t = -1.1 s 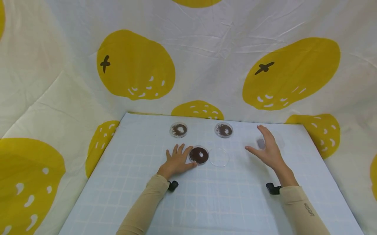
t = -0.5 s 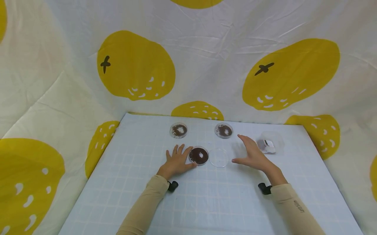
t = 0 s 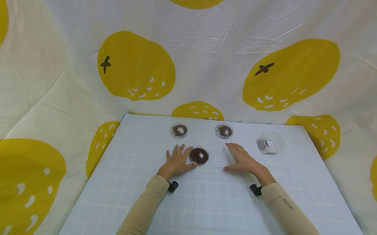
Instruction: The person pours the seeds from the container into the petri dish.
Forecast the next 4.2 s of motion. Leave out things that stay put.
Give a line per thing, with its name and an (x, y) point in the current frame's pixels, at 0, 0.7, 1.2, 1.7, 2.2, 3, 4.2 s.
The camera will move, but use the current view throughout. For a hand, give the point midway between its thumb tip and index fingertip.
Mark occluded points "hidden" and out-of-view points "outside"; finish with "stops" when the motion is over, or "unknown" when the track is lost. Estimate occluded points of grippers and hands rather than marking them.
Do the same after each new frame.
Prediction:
clear round petri dish lid: (219, 157) (219, 157) (219, 158) (220, 155) (215, 152) (203, 150) (198, 153)
right hand: (225, 157) (223, 160) (223, 159) (221, 156) (217, 153) (205, 150) (196, 153)

